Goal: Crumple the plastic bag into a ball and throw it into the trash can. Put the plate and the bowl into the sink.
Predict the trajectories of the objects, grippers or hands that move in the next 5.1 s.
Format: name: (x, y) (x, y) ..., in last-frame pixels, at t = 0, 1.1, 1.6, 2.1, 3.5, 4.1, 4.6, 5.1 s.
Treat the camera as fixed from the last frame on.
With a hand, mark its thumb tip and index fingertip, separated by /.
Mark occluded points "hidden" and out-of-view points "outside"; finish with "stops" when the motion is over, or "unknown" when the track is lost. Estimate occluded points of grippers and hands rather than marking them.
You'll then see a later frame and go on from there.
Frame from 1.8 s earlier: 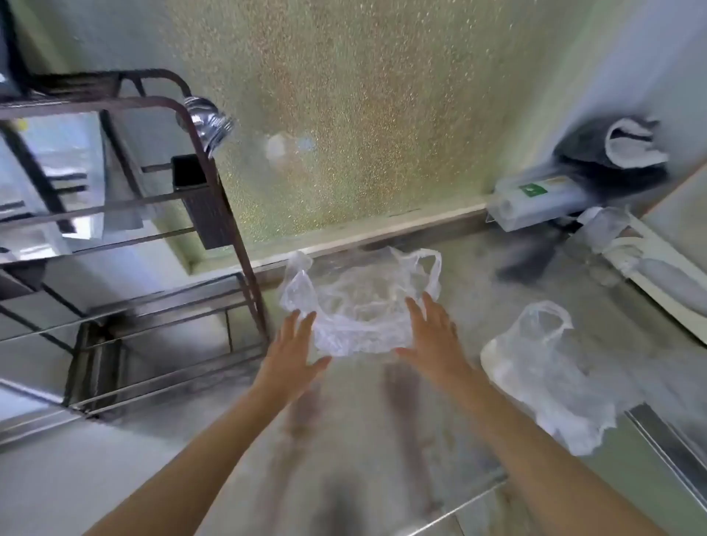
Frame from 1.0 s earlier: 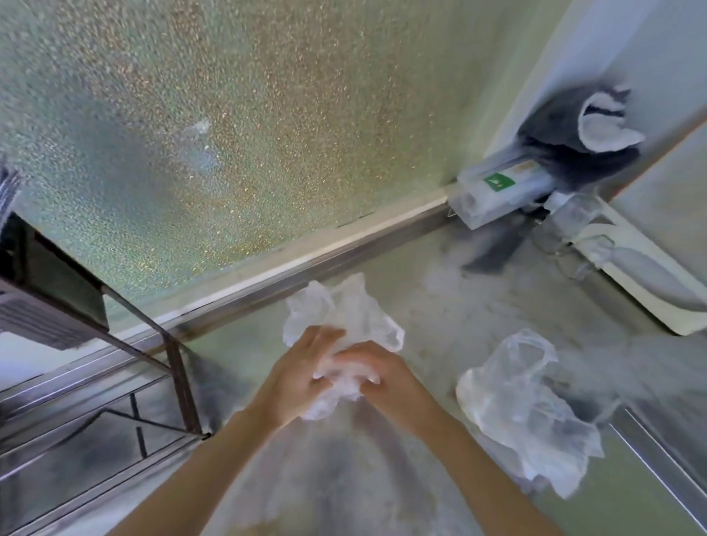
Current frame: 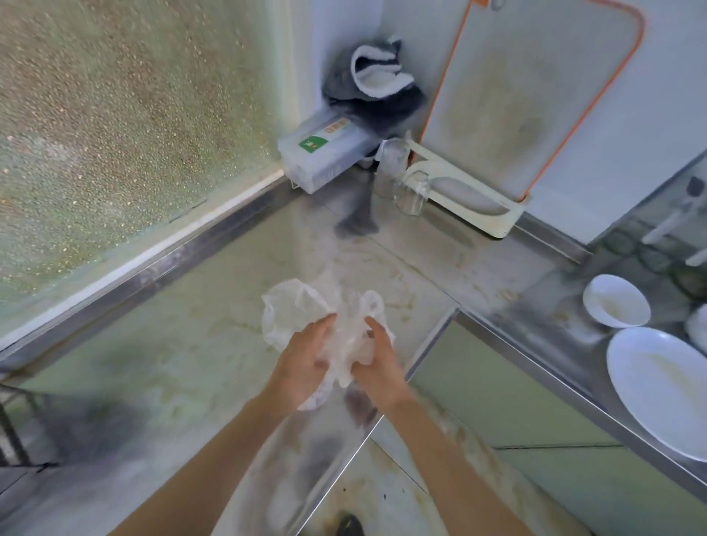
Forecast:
clear plastic bag: (300, 326) outside hidden outside hidden hidden hidden hidden
whitish plastic bag: (356, 334) outside hidden outside hidden hidden hidden hidden
left hand: (318, 358)/(334, 313) outside unknown
right hand: (352, 369)/(363, 317) outside unknown

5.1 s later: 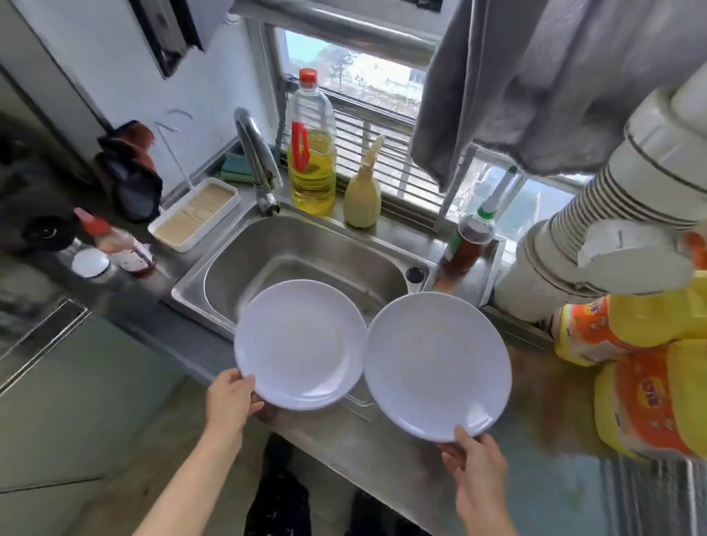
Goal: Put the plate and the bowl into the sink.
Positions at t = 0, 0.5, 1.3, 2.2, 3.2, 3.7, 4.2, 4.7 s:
white plate: (300, 344) (291, 283) (291, 313) hidden hidden hidden hidden hidden
white plate: (437, 366) (376, 314) (348, 309) (309, 322) (269, 318) stops
left hand: (251, 376)/(254, 373) (254, 279)/(256, 277) (274, 300)/(272, 293) (248, 292)/(251, 282) (9, 436)/(9, 426) outside outside outside
right hand: (451, 429)/(456, 420) (382, 359)/(381, 354) (360, 345)/(357, 341) (333, 341)/(335, 338) (167, 364)/(167, 351) outside outside outside

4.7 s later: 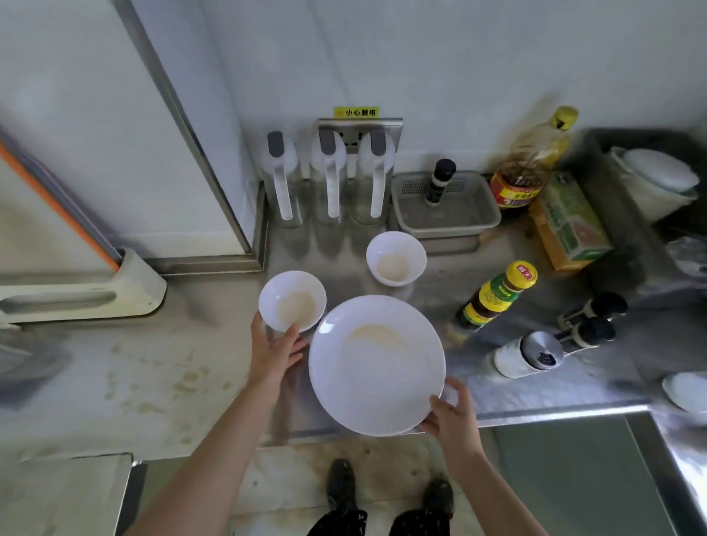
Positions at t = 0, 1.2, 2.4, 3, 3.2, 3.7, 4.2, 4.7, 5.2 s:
white plate with yellow stain: (377, 365) outside outside outside stops
small white bowl: (293, 302) (512, 481) outside outside outside outside outside outside outside
left hand: (302, 322)/(269, 305) outside/(478, 463) outside outside outside outside outside outside outside
right hand: (435, 402)/(438, 382) outside outside outside outside outside outside outside outside

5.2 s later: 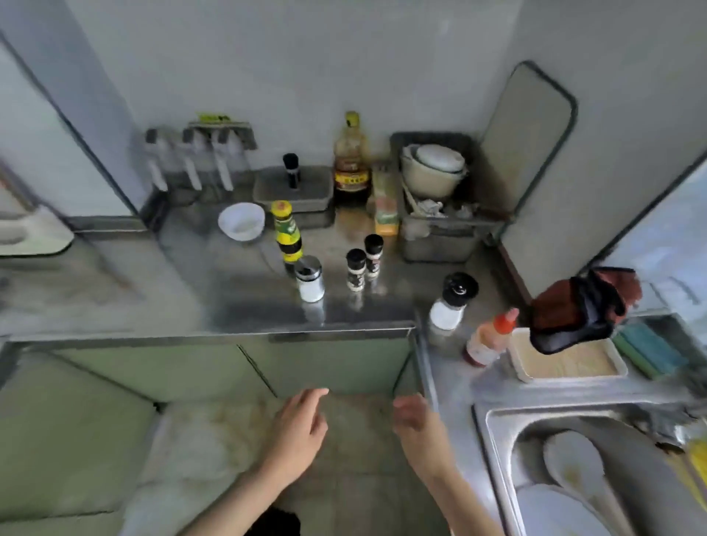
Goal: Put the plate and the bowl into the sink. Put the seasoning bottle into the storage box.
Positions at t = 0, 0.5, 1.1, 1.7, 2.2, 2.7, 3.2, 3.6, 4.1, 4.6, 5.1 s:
small white bowl: (242, 221) (242, 221) (241, 217) (229, 249) (274, 298) (496, 428) (604, 477) (582, 462) stops
left hand: (322, 406)/(327, 379) (177, 295)/(185, 286) (175, 309)/(184, 295) (174, 303)/(182, 294) (252, 289)/(266, 296) (474, 400)/(471, 400) (510, 472)/(503, 437) (511, 472)/(504, 434) (508, 428)/(510, 406) (430, 356)/(434, 330) (462, 318)/(448, 299)
right hand: (401, 426)/(391, 413) (247, 317)/(238, 307) (237, 230)/(250, 238) (231, 268)/(243, 263) (280, 329)/(295, 315) (489, 474)/(492, 453) (599, 507)/(593, 498) (575, 488)/(576, 488) (545, 451)/(544, 443) (470, 338)/(515, 333) (472, 333)/(500, 330)

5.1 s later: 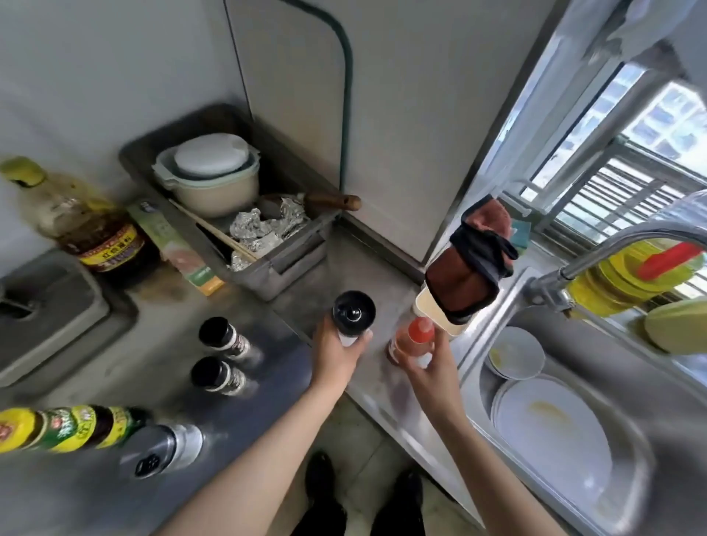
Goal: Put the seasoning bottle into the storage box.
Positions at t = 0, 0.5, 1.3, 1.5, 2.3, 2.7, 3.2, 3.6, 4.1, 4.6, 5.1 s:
red-capped squeeze bottle: (413, 341) (413, 361) outside outside (16, 526) stops
salt grinder with black top: (352, 318) (320, 375) outside outside outside outside outside outside outside outside outside
dark sauce bottle with yellow cap: (69, 428) (69, 428) (69, 428) (69, 428) (69, 428) (43, 393) outside (3, 259) stops
left hand: (372, 335)/(343, 318) (353, 386)/(323, 364) outside outside outside outside outside outside outside outside outside
right hand: (394, 349)/(415, 324) (392, 379)/(414, 342) outside outside (32, 472)/(35, 439) (11, 410)/(32, 388) outside outside/(7, 237) (44, 288)/(52, 253) (49, 305)/(48, 265) (53, 307)/(46, 262)

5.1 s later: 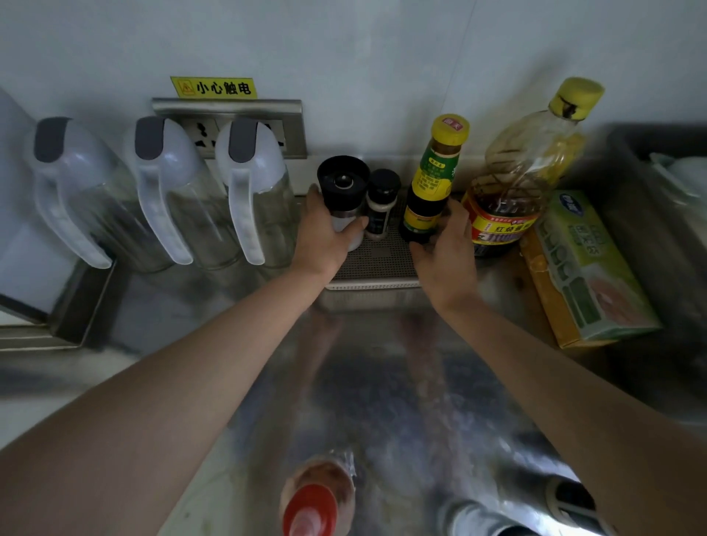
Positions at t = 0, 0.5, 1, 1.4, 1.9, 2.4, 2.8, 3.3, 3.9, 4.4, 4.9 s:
red-capped squeeze bottle: (317, 500) (317, 500) (317, 498) (322, 484) (342, 203) (340, 228) (341, 231) (341, 229) (345, 238) stops
salt grinder with black top: (344, 197) (345, 176) stops
glass shaker with metal lid: (484, 522) (484, 522) outside (484, 478) (445, 329) (455, 257) (436, 232) (438, 235) (445, 239) stops
small spice jar with black cap: (574, 503) (574, 503) (574, 503) (574, 503) (574, 503) (574, 503) (574, 503) (574, 503) (574, 503) (609, 504) (508, 418)
small spice jar with black cap: (631, 454) (631, 454) (631, 454) (631, 454) (631, 454) (631, 454) (631, 454) (631, 454) (631, 454) (631, 454) (597, 436)
left hand: (364, 217)/(338, 192) (289, 418)/(331, 407) outside/(329, 469) outside/(323, 474) (369, 222)/(338, 193) (361, 248)/(331, 221) (363, 254)/(330, 225) (374, 255)/(324, 213) (467, 489)/(471, 449) outside/(629, 482) (554, 461)/(522, 407)
right hand: (412, 246)/(444, 199) (490, 386)/(484, 381) outside/(539, 495) (450, 506)/(509, 452) (413, 343)/(457, 297) (430, 267)/(473, 227) (415, 242)/(439, 215) (410, 254)/(467, 211) (514, 508)/(501, 471) outside (592, 430)/(605, 408)

